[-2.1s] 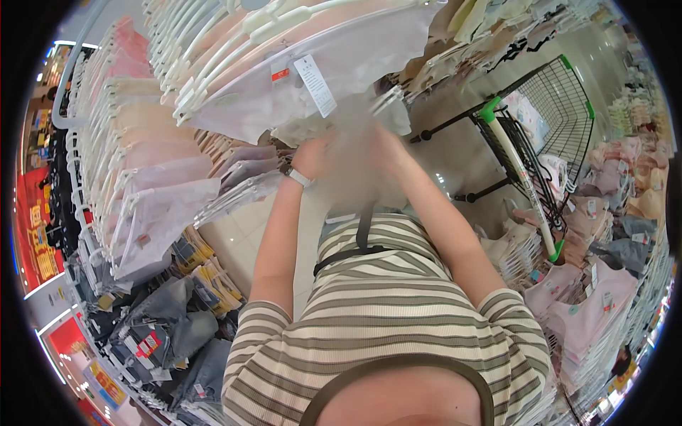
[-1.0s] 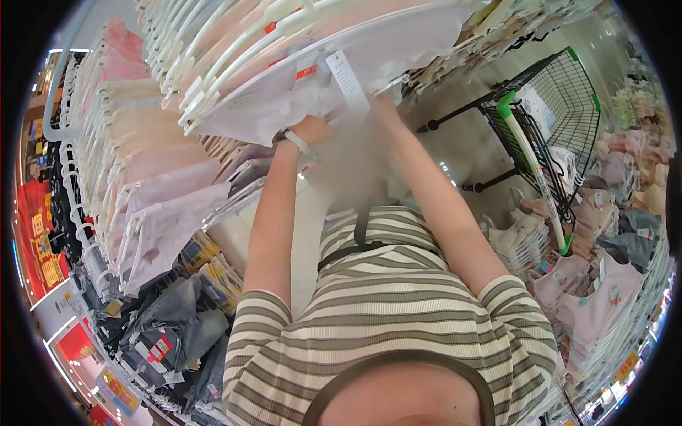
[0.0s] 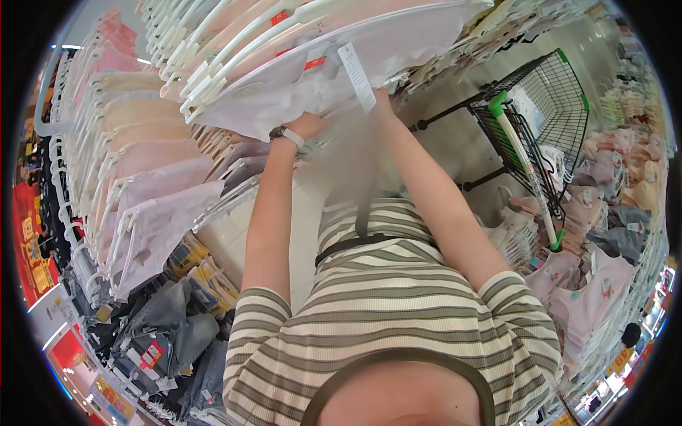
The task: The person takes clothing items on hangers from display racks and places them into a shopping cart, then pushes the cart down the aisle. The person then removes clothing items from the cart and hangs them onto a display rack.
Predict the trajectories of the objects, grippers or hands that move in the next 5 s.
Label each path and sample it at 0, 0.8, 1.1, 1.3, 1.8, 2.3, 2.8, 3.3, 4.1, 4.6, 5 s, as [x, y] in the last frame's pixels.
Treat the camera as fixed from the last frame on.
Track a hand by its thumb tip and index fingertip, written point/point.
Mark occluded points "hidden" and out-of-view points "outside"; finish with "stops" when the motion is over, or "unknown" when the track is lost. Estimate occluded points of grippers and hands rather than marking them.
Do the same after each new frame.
black wire shopping cart with green trim: [535, 126] [535, 126] [535, 126] [535, 126] [535, 126] [535, 126] [535, 126] [535, 126] [552, 135] [553, 138] [548, 142]
left hand: [335, 121]/[325, 107] [332, 107]/[330, 103] [342, 114]/[333, 108] [342, 119]/[331, 103] [340, 124]/[328, 105] [336, 122]/[326, 103] [341, 131]/[327, 102] [338, 139]/[323, 106] [405, 196]/[394, 181] [411, 202]/[403, 191] [397, 193]/[391, 180]
right hand: [357, 91]/[354, 90] [360, 95]/[356, 92] [366, 91]/[360, 92] [363, 100]/[360, 90] [353, 96]/[351, 90] [351, 87]/[348, 87] [352, 91]/[355, 99] [408, 115]/[394, 113] [516, 163]/[523, 158] [514, 165]/[517, 164] [502, 178]/[505, 177]

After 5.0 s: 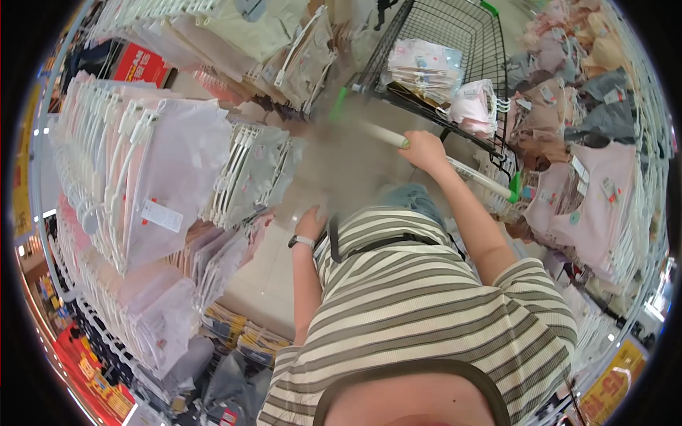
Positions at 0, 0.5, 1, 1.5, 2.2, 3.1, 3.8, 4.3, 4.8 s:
black wire shopping cart with green trim: [439, 77] [433, 107] [439, 120] [441, 115] [445, 115] [446, 115] [447, 115] stops
pink bra top on a white hanger: [474, 115] [474, 115] [474, 115] [476, 163] [481, 165] [492, 190] [507, 199] [557, 210] [541, 186]
left hand: [325, 215]/[317, 204] [310, 188]/[314, 176] [369, 181]/[374, 167] [371, 181]/[371, 164] stops
right hand: [402, 149]/[409, 144] [394, 185]/[399, 173] [434, 209]/[438, 204] [483, 166]/[493, 168] [490, 156]/[483, 161] [495, 185]/[494, 182] [518, 187]/[517, 189] [568, 223]/[570, 215] [549, 202]/[551, 198]

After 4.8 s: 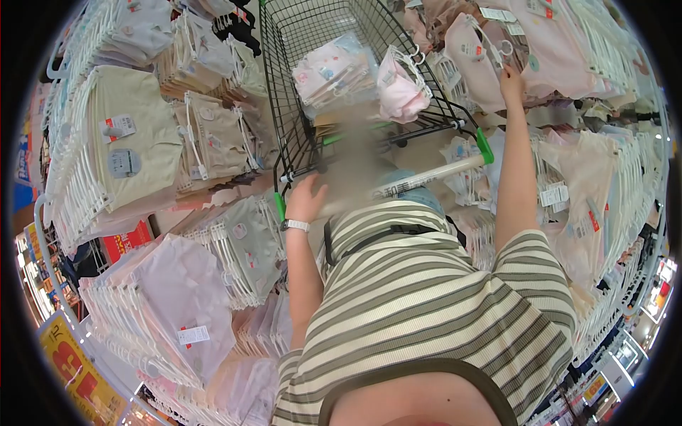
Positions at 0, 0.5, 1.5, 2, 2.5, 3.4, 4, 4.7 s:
pink bra top on a white hanger: [474, 64] [488, 60] [496, 60] [496, 60] [496, 60] [496, 60] hidden hidden
pink bra top on a white hanger: [403, 95] [403, 95] [403, 95] [403, 94] [410, 98] [471, 75] [486, 71] [489, 63]
right hand: [502, 69]/[502, 64] [503, 65]/[503, 60] [431, 86]/[431, 79] [423, 85]/[418, 89] [435, 90]/[428, 94] [503, 86]/[499, 88] [510, 84]/[509, 84] [474, 85]/[494, 80]

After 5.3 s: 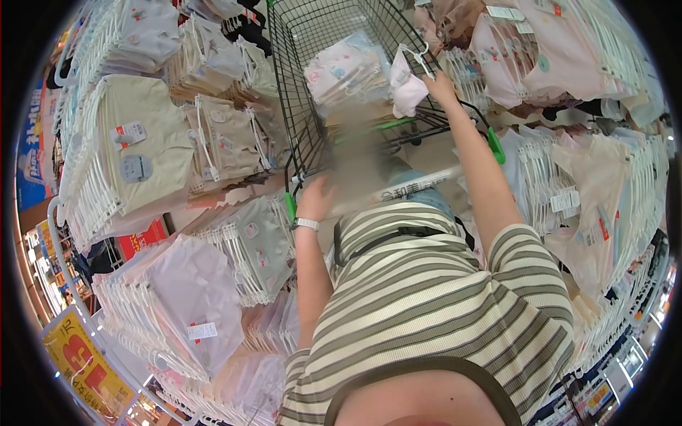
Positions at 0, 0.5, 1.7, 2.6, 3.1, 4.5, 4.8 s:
black wire shopping cart with green trim: [358, 81] [357, 81] [362, 84] [360, 83] [358, 84] [343, 128] [343, 148]
pink bra top on a white hanger: [407, 84] [414, 77] [497, 66] [488, 63] [493, 60] stops
left hand: [335, 189]/[325, 176] [335, 189]/[326, 176] [336, 188]/[327, 176] [335, 188]/[327, 176] [335, 188]/[327, 177] [323, 218]/[319, 215] [327, 233]/[325, 231]
right hand: [422, 76]/[435, 73] [432, 69]/[434, 71] [514, 82]/[515, 83] [511, 80]/[517, 82] [485, 103]/[497, 93] [424, 153]/[425, 148] [427, 167]/[429, 162]

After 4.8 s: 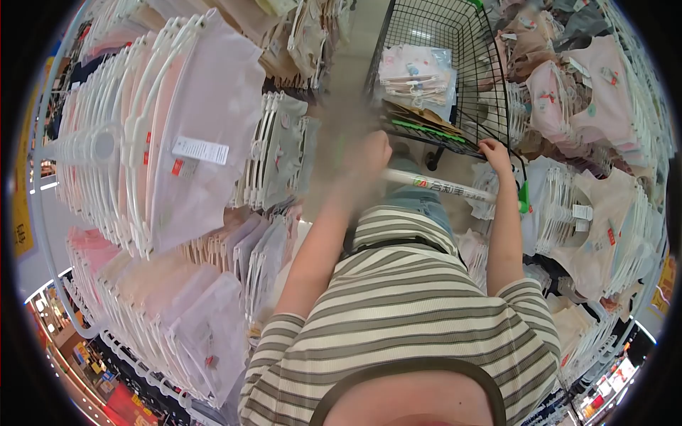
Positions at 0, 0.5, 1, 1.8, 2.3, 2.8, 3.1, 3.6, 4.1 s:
black wire shopping cart with green trim: [430, 85] [430, 124] [418, 184] [382, 249] [370, 281] [354, 331] [347, 344] [334, 362] [345, 367]
left hand: [385, 145]/[381, 145] [375, 190]/[370, 186] [345, 241]/[340, 239] [326, 313]/[328, 310] [329, 326]/[324, 314] [325, 355]/[320, 345] [321, 363]/[317, 356] [315, 384]/[312, 378] [329, 385]/[325, 378]
right hand: [481, 143]/[480, 143] [472, 170]/[472, 168] [447, 229]/[450, 226] [415, 295]/[417, 290] [392, 326]/[395, 319] [379, 354]/[384, 348] [376, 365]/[380, 361] [369, 376]/[372, 371] [378, 378]/[382, 373]

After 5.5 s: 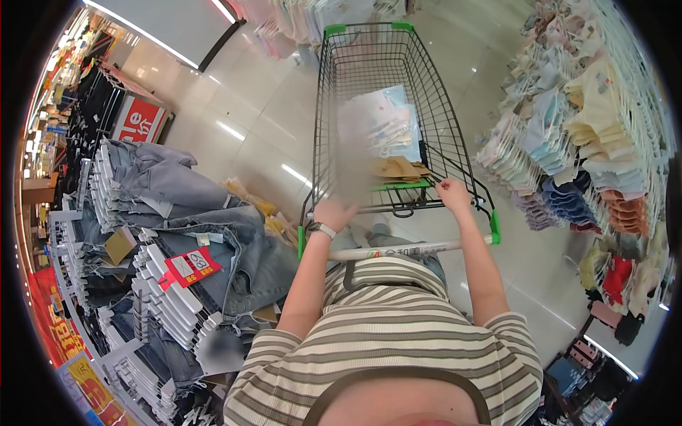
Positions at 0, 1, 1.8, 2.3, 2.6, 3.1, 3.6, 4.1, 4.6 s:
black wire shopping cart with green trim: [384, 124] [318, 126] [258, 122] [218, 107] [210, 88] [201, 58] [190, 45] [190, 30] [197, 16]
left hand: [355, 205]/[349, 206] [324, 208]/[322, 212] [278, 192]/[280, 198] [235, 161]/[238, 169] [219, 135]/[222, 141] [193, 102]/[195, 109] [176, 82]/[178, 88] [171, 64]/[173, 70] [171, 50]/[172, 55]
right hand: [437, 186]/[440, 188] [389, 151]/[393, 150] [325, 123]/[331, 122] [283, 97]/[289, 97] [263, 77]/[270, 77] [236, 59]/[243, 60] [218, 48]/[224, 49] [209, 36]/[214, 37] [207, 31]/[211, 33]

